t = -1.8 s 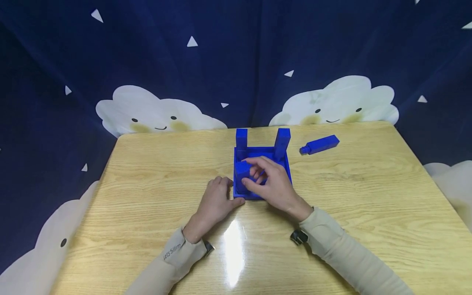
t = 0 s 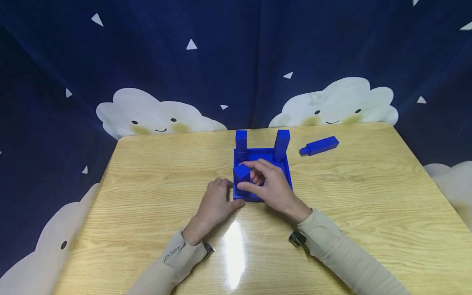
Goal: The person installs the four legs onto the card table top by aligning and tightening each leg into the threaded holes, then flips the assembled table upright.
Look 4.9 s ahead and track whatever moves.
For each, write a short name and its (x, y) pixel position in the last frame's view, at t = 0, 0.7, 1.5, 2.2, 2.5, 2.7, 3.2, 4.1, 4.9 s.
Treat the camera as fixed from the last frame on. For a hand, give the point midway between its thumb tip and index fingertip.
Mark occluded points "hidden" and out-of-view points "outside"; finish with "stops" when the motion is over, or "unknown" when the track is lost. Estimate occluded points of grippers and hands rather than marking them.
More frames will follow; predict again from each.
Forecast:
right hand: (242, 175) (243, 177) (245, 178) (243, 177) (245, 176) (246, 176) (247, 180) (251, 179) (331, 146)

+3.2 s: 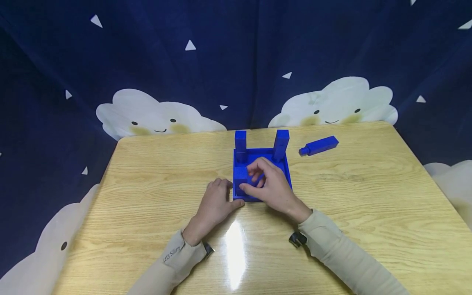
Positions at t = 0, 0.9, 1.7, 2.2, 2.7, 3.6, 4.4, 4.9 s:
blue table leg: (319, 145) (319, 145) (318, 146) (319, 147) (324, 149) (295, 165) (287, 179) (287, 179)
right hand: (246, 180) (251, 179) (331, 146) (329, 143) (327, 140) (304, 159) (294, 175) (290, 175)

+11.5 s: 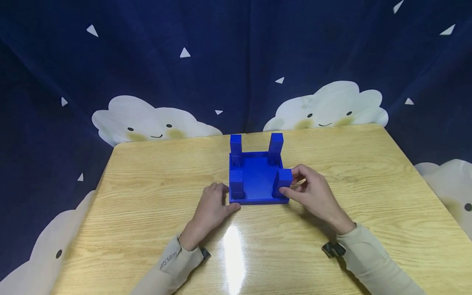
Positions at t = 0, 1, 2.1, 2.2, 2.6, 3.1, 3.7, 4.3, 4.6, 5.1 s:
blue square table top: (258, 177) (258, 177) (260, 180) (262, 182) (265, 193) (267, 203) (264, 181) (262, 177) stops
blue table leg: (237, 184) (237, 184) (237, 182) (238, 182) (238, 183) (238, 177) (236, 150) (236, 144) stops
blue table leg: (282, 183) (282, 183) (284, 181) (286, 181) (291, 180) (293, 174) (284, 146) (280, 141) stops
left hand: (236, 198) (235, 198) (239, 205) (239, 206) (241, 211) (239, 214) (233, 184) (235, 173) (234, 168) (236, 161)
right hand: (286, 184) (287, 183) (286, 201) (288, 203) (294, 210) (301, 209) (301, 178) (295, 166) (296, 162) (293, 154)

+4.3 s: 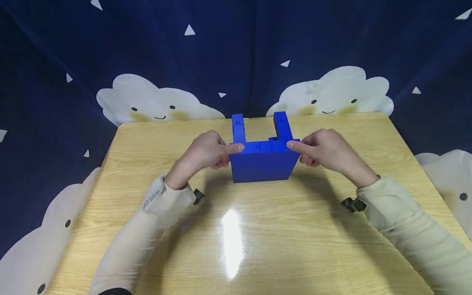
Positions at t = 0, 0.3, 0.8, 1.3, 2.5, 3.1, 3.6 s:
blue square table top: (263, 161) (264, 160) (263, 160) (264, 161) (266, 151) (265, 145) (265, 144)
left hand: (237, 156) (236, 152) (238, 145) (239, 165) (238, 154) (240, 149) (240, 147)
right hand: (295, 152) (297, 148) (295, 140) (292, 166) (296, 158) (295, 149) (295, 148)

